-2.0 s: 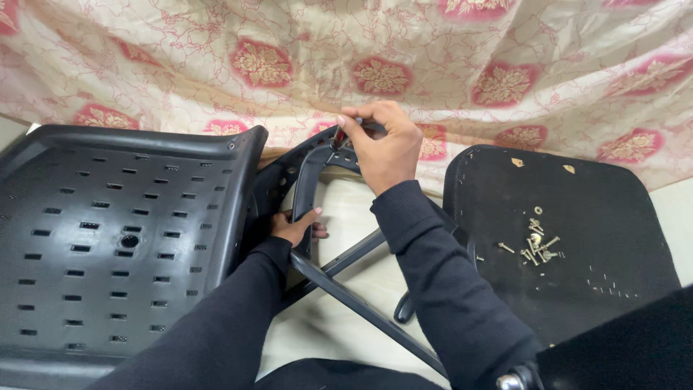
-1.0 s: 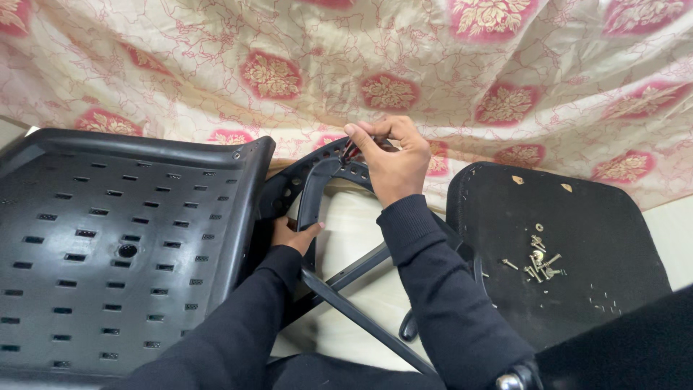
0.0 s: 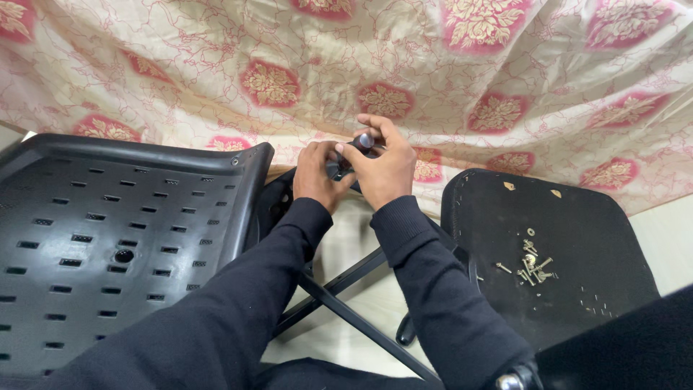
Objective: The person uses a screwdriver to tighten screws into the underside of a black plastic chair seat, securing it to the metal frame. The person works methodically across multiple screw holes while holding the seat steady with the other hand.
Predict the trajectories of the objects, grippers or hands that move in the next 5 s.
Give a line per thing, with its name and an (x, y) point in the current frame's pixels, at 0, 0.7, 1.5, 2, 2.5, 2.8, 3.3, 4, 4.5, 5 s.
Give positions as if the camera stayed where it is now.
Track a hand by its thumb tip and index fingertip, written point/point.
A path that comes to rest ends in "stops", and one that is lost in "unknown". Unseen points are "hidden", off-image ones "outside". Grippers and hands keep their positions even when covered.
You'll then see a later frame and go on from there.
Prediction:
left hand: (351, 178)/(335, 156) (348, 178)/(335, 169) (335, 178)/(330, 167) (329, 189)/(320, 170) (321, 201)/(314, 164) (321, 201)/(313, 163) (319, 203)/(312, 162) (319, 202)/(312, 163) (319, 204)/(312, 164) (324, 194)/(314, 158)
right hand: (342, 147)/(359, 116) (347, 145)/(360, 122) (334, 153)/(356, 129) (339, 143)/(353, 109) (342, 134)/(352, 125) (355, 131)/(360, 114) (353, 135)/(362, 118) (347, 136)/(355, 123) (345, 134)/(357, 121) (357, 130)/(360, 111)

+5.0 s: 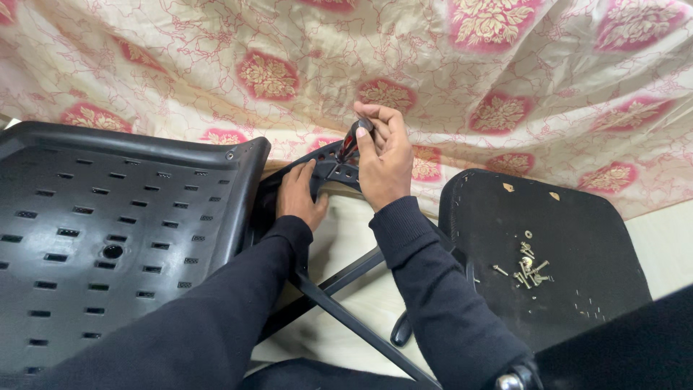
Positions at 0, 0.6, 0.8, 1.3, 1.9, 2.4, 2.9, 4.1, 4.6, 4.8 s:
red and black screwdriver: (349, 145) (353, 146) (355, 144) (353, 141) (350, 142) (352, 146) (349, 144) (326, 137) (333, 141) (338, 138)
left hand: (323, 191)/(314, 155) (343, 172)/(333, 164) (345, 173)/(333, 163) (335, 171)/(339, 146) (331, 178)/(333, 155) (342, 173)/(337, 145) (344, 169)/(345, 138) (346, 165)/(327, 146) (339, 174)/(326, 143) (320, 203)/(304, 158)
right hand: (361, 128)/(365, 108) (352, 132)/(375, 106) (349, 138)/(367, 115) (345, 135)/(368, 103) (358, 128)/(370, 99) (351, 129)/(372, 100) (353, 125)/(359, 105) (332, 132)/(343, 109) (331, 132)/(338, 107) (346, 126)/(347, 102)

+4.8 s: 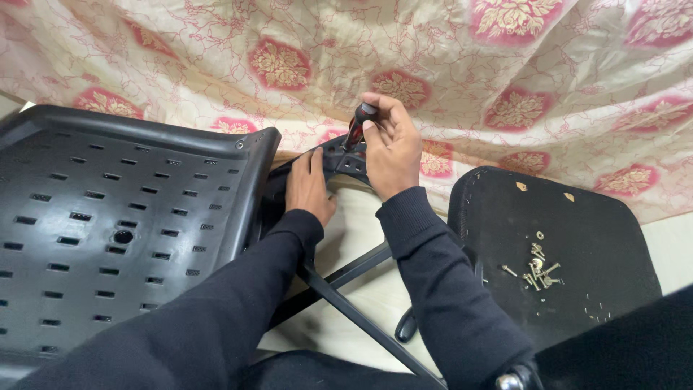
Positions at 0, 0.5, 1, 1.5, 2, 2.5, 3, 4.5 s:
red and black screwdriver: (355, 131) (368, 135) (380, 156) (380, 183) (385, 212) (370, 221) (367, 230) (367, 233)
black plastic perforated armrest frame: (354, 166) (361, 168) (361, 168) (366, 160) (370, 162) (362, 148) (381, 159) (386, 166)
left hand: (332, 196)/(318, 150) (322, 203)/(311, 159) (326, 197)/(305, 186) (320, 185)/(305, 170) (327, 182)/(313, 170) (330, 170)/(334, 172) (351, 179)/(357, 173) (350, 185)/(355, 183)
right hand: (364, 120)/(365, 94) (385, 120)/(385, 99) (397, 139)/(399, 120) (392, 170)/(394, 151) (412, 153)/(401, 148) (360, 163)/(355, 161) (360, 172)/(356, 175) (364, 181)/(359, 183)

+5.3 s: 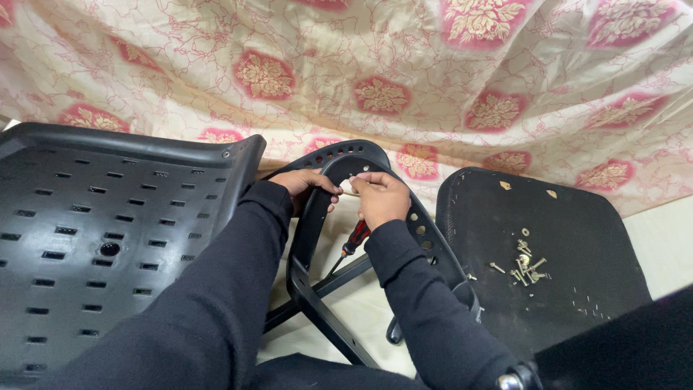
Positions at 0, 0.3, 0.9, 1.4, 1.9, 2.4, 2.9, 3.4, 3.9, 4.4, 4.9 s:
red and black screwdriver: (356, 236) (357, 235) (353, 238) (349, 237) (341, 238) (336, 238) (334, 239) (338, 239) (341, 235) (374, 221) (459, 240)
black plastic perforated armrest frame: (367, 167) (366, 163) (366, 164) (363, 162) (360, 165) (358, 165) (358, 166) (358, 165) (358, 165) (362, 173) (375, 190)
left hand: (335, 189)/(336, 186) (336, 194)/(342, 181) (336, 194)/(343, 182) (334, 193)/(342, 182) (330, 194)/(335, 185) (331, 195)/(337, 191) (331, 194)/(337, 186) (333, 195)/(336, 188) (331, 185)/(335, 184) (329, 175)/(319, 181) (328, 179)/(309, 188)
right hand: (353, 180)/(359, 182) (349, 178)/(355, 175) (353, 173)/(359, 173) (350, 175)/(354, 176) (344, 171)/(348, 178) (344, 173)/(348, 177) (342, 173)/(345, 175) (342, 177)/(344, 177) (346, 172)/(352, 174) (410, 167)/(411, 174) (506, 243)/(506, 232)

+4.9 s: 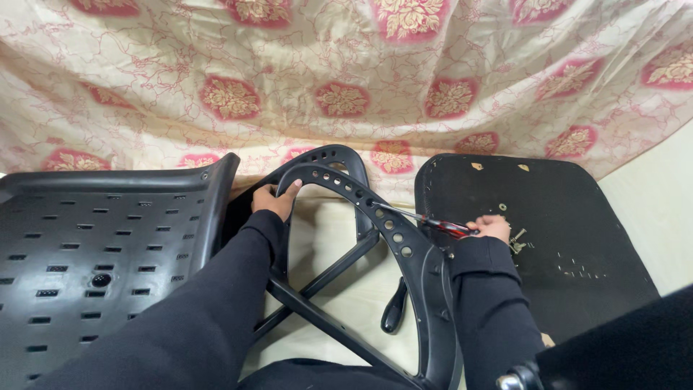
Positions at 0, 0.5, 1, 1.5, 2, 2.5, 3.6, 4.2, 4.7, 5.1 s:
red and black screwdriver: (439, 224) (455, 243) (450, 219) (390, 213) (356, 221) (375, 205) (372, 204) (355, 200) (346, 195) (344, 194)
black plastic perforated armrest frame: (346, 187) (349, 188) (348, 188) (337, 186) (336, 184) (339, 186) (334, 183) (331, 183) (323, 183) (323, 184)
left hand: (299, 184)/(283, 195) (298, 185)/(281, 197) (300, 182)/(281, 196) (318, 204)/(305, 187) (354, 228)/(352, 214) (340, 188)/(344, 190) (335, 189)/(330, 187) (337, 206)/(332, 192) (336, 210)/(325, 195) (337, 207)/(325, 199)
right hand: (482, 219)/(480, 209) (505, 255)/(508, 252) (505, 211)/(507, 215) (412, 175)/(420, 169) (357, 215)/(367, 208) (382, 204)/(384, 201) (381, 207)/(390, 196) (360, 187)/(379, 190) (353, 181)/(354, 176) (345, 168)/(360, 164)

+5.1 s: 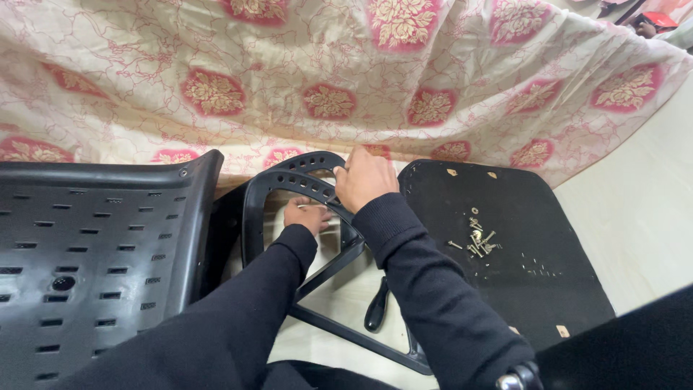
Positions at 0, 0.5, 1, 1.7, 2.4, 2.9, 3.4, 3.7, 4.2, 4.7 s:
red and black screwdriver: (335, 196) (332, 196) (335, 185) (340, 166) (338, 165) (336, 168) (341, 178) (344, 177) (352, 180) (344, 176)
left hand: (322, 210)/(310, 201) (335, 201)/(333, 188) (328, 198)/(325, 201) (331, 194)/(325, 197) (328, 195)/(325, 197) (327, 201)/(325, 197) (352, 258)/(332, 240) (352, 292)/(334, 259) (340, 283)/(332, 261) (345, 285)/(330, 258)
right hand: (337, 171)/(352, 167) (339, 175)/(351, 159) (328, 152)/(355, 149) (330, 173)/(349, 147) (333, 162)/(341, 146) (327, 154)/(337, 143) (338, 155)/(346, 151) (344, 156)/(352, 152) (351, 158)/(363, 159) (330, 167)/(340, 165)

